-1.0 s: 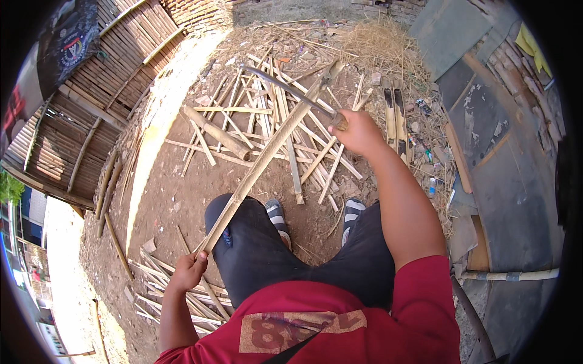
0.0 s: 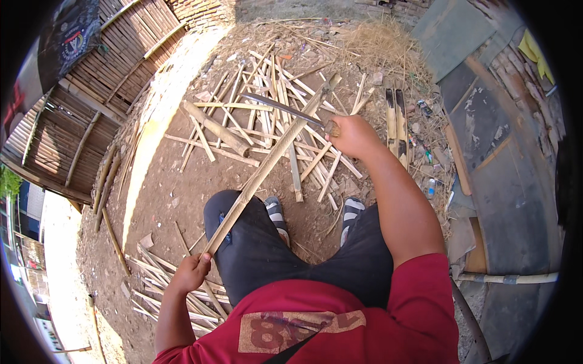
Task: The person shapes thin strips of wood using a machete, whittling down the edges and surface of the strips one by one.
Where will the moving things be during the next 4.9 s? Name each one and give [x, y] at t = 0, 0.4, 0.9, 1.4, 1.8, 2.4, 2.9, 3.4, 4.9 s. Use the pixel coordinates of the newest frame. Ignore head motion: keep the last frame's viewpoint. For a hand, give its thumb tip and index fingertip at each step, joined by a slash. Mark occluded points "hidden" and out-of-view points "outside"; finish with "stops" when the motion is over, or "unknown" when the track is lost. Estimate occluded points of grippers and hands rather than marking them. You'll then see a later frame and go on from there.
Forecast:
machete with wooden handle: [293, 111] [294, 108] [292, 106] [345, 62] [372, 66] [366, 68] [382, 68] [402, 74] [376, 71]
wide split bamboo strip: [269, 161] [269, 159] [263, 158] [147, 150] [145, 221] hidden hidden hidden hidden
thin pale bamboo strip: [329, 146] [329, 146] [329, 146] [329, 146] [329, 146] [329, 146] [329, 146] [329, 146] [322, 88]
left hand: [209, 253]/[207, 271] [210, 253]/[206, 270] [210, 252]/[208, 271] [165, 249]/[174, 263] [169, 276]/[178, 285] [183, 245]/[180, 245] [292, 125]/[280, 127] [318, 199]/[304, 185] [311, 152]/[300, 160]
right hand: [326, 142]/[328, 133] [318, 146]/[321, 136] [319, 144]/[325, 132] [352, 114]/[361, 107] [364, 106]/[370, 110] [359, 107]/[365, 110] [368, 102]/[376, 106] [382, 98]/[388, 105] [364, 108]/[371, 114]

